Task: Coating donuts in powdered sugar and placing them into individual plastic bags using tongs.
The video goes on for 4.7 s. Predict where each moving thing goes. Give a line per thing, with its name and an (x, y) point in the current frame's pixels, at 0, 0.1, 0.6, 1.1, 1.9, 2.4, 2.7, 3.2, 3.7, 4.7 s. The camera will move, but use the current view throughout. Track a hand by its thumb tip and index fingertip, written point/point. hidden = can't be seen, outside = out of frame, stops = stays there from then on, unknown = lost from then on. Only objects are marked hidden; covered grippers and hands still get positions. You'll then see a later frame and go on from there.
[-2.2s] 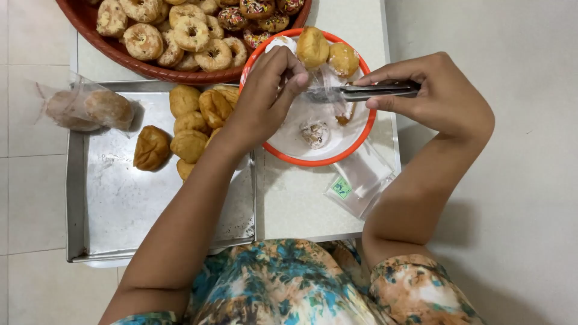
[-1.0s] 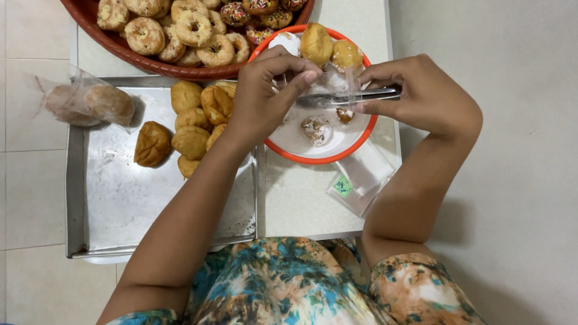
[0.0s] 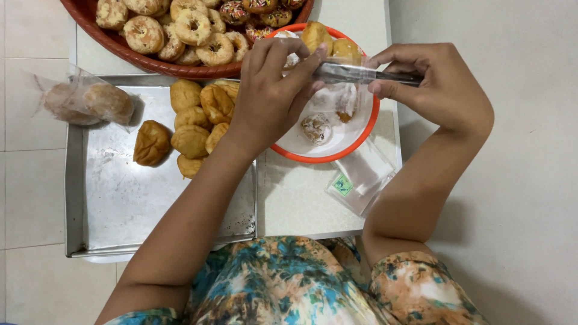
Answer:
clear plastic bag: (341, 83) (339, 86) (336, 88) (336, 84) (338, 87) (336, 87) (334, 83) (330, 80) (331, 82) (339, 84)
left hand: (323, 78)/(325, 47) (316, 72)/(326, 52) (314, 73)/(311, 68) (304, 76)/(313, 70) (318, 73)/(313, 72) (317, 75)/(312, 73) (311, 69)/(307, 68) (306, 66)/(305, 64) (310, 69)/(312, 67) (322, 81)/(315, 69)

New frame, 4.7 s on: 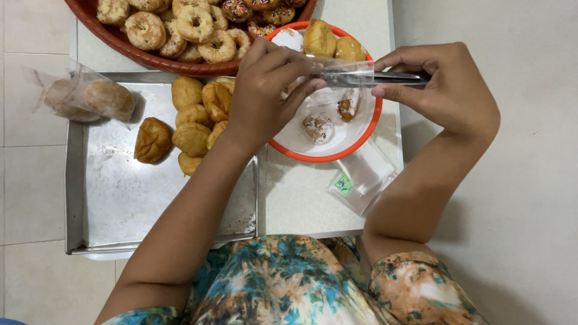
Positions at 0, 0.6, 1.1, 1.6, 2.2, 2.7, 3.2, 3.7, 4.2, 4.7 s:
metal tongs: (371, 79) (370, 80) (371, 81) (369, 84) (372, 83) (378, 81) (370, 122) (351, 135) (368, 105) (341, 133)
clear plastic bag: (343, 83) (341, 83) (343, 86) (340, 92) (342, 90) (331, 79) (311, 58) (314, 58) (313, 55) (311, 50)
round sugar-coated donut: (318, 127) (318, 127) (318, 127) (318, 127) (318, 127) (318, 127) (318, 127) (318, 127) (323, 93) (303, 137)
left hand: (326, 80)/(319, 68) (314, 70)/(312, 69) (323, 77)/(323, 65) (319, 73)/(321, 68) (322, 78)/(317, 72) (314, 67)/(305, 63) (293, 52)/(287, 53) (295, 54)/(288, 53) (292, 50)/(285, 50) (291, 49)/(283, 49)
right hand: (372, 95)/(373, 73) (372, 94)/(373, 72) (373, 95)/(371, 73) (371, 102)/(371, 74) (374, 97)/(372, 75) (382, 97)/(385, 75) (371, 141)/(380, 118) (351, 153)/(366, 142) (373, 122)/(376, 104) (354, 149)/(343, 116)

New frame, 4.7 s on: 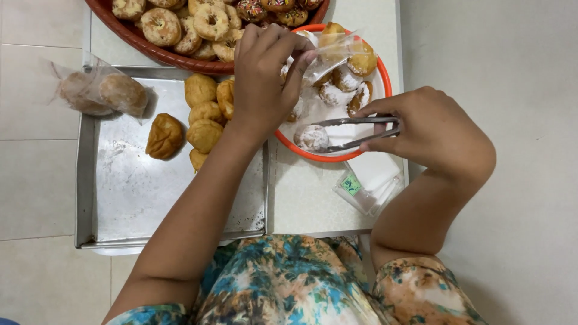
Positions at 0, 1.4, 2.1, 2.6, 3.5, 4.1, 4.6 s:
metal tongs: (354, 134) (335, 90) (330, 94) (329, 91) (444, 75) (441, 74) (435, 77)
clear plastic bag: (332, 52) (317, 20) (318, 21) (317, 20) (335, 60) (333, 64) (334, 69)
round sugar-coated donut: (312, 137) (291, 89) (290, 89) (290, 87) (374, 49) (368, 50) (358, 59)
left hand: (313, 50)/(304, 50) (297, 31)/(293, 37) (297, 32)/(293, 38) (296, 31)/(294, 37) (314, 52)/(315, 47) (319, 57)/(318, 53) (324, 60)/(320, 56)
right hand: (366, 149)/(356, 117) (343, 111)/(343, 71) (328, 119)/(336, 84) (330, 113)/(332, 79) (453, 92)/(456, 64) (448, 97)/(457, 59) (438, 101)/(446, 64)

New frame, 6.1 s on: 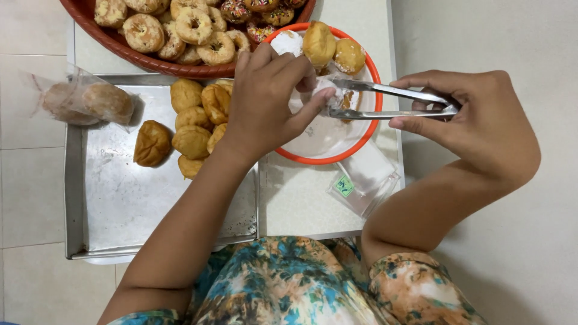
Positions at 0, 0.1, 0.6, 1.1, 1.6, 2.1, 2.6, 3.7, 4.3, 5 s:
metal tongs: (392, 101) (390, 106) (384, 107) (391, 103) (393, 110) (396, 107) (405, 108) (401, 103) (403, 101) (411, 96)
clear plastic bag: (322, 101) (323, 103) (328, 107) (327, 100) (317, 108) (316, 106) (318, 104) (313, 104) (315, 100) (316, 90)
round sugar-coated donut: (329, 96) (325, 98) (330, 101) (331, 98) (325, 106) (322, 103) (324, 101) (317, 101) (319, 97) (327, 87)
left hand: (332, 91)/(302, 92) (332, 93)/(300, 96) (320, 90)/(313, 89) (322, 90)/(314, 88) (328, 135)/(316, 89) (331, 123)/(312, 97) (332, 121)/(307, 105) (324, 122)/(302, 99) (324, 120)/(313, 88) (306, 116)/(305, 57)
right hand: (394, 125)/(395, 87) (390, 129)/(392, 90) (384, 130)/(388, 91) (394, 128)/(396, 88) (394, 134)/(394, 93) (397, 137)/(398, 90) (405, 137)/(408, 88) (406, 130)/(403, 86) (408, 124)/(406, 85) (417, 116)/(415, 84)

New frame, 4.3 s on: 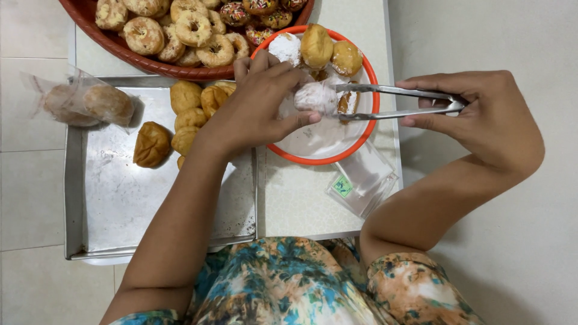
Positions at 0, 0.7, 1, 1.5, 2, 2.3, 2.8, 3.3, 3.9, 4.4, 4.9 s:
metal tongs: (399, 101) (407, 96) (412, 91) (415, 88) (415, 87) (403, 93) (382, 100) (378, 100) (386, 98) (376, 103) (399, 101)
clear plastic bag: (312, 101) (314, 91) (324, 79) (329, 74) (328, 72) (320, 87) (313, 93) stops
round sugar-coated donut: (316, 98) (325, 88) (333, 78) (338, 73) (337, 72) (328, 83) (315, 90) (318, 91) (317, 88) (319, 95) (323, 91)
left hand: (322, 121)/(311, 90) (304, 117)/(303, 59) (307, 98)/(301, 85) (314, 75)/(305, 87) (311, 72)/(312, 90) (321, 88)/(296, 97) (311, 91)/(293, 107) (311, 89)/(299, 100) (323, 91)/(298, 103) (316, 92)/(305, 103) (325, 97)/(302, 81)
right hand: (405, 124)/(402, 86) (413, 117)/(411, 85) (417, 106)/(416, 85) (422, 102)/(421, 81) (422, 99)/(421, 81) (409, 113)/(414, 85) (387, 121)/(394, 83) (380, 122)/(386, 85) (390, 120)/(396, 84) (377, 124)/(380, 89) (400, 125)/(405, 88)

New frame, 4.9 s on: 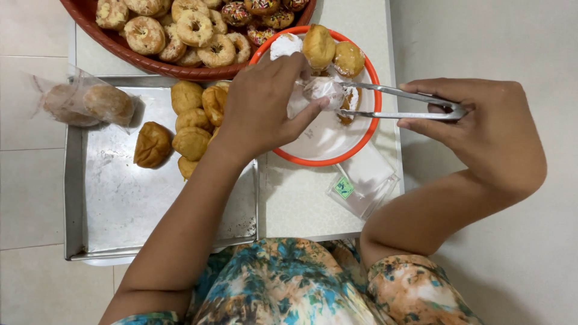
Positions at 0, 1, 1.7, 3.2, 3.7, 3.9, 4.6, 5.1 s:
metal tongs: (401, 103) (394, 111) (358, 109) (343, 115) stops
clear plastic bag: (318, 96) (310, 109) (306, 88) (314, 81) (318, 97) (320, 101) (319, 104) (316, 108)
round sugar-coated donut: (324, 93) (315, 106) (308, 82) (314, 71) (321, 86) (322, 88) (322, 92) (317, 95)
left hand: (326, 99)/(303, 82) (324, 128)/(308, 99) (321, 97)/(298, 80) (318, 79)/(301, 77) (308, 70)/(302, 71) (310, 71)/(309, 63) (305, 70)/(306, 73) (302, 71)/(301, 74)
right hand: (402, 127)/(407, 90) (397, 137)/(395, 99) (362, 128)/(353, 95) (330, 68)/(345, 67) (332, 76)/(347, 73) (330, 77)/(346, 77) (332, 82)/(342, 84) (333, 84)/(339, 85)

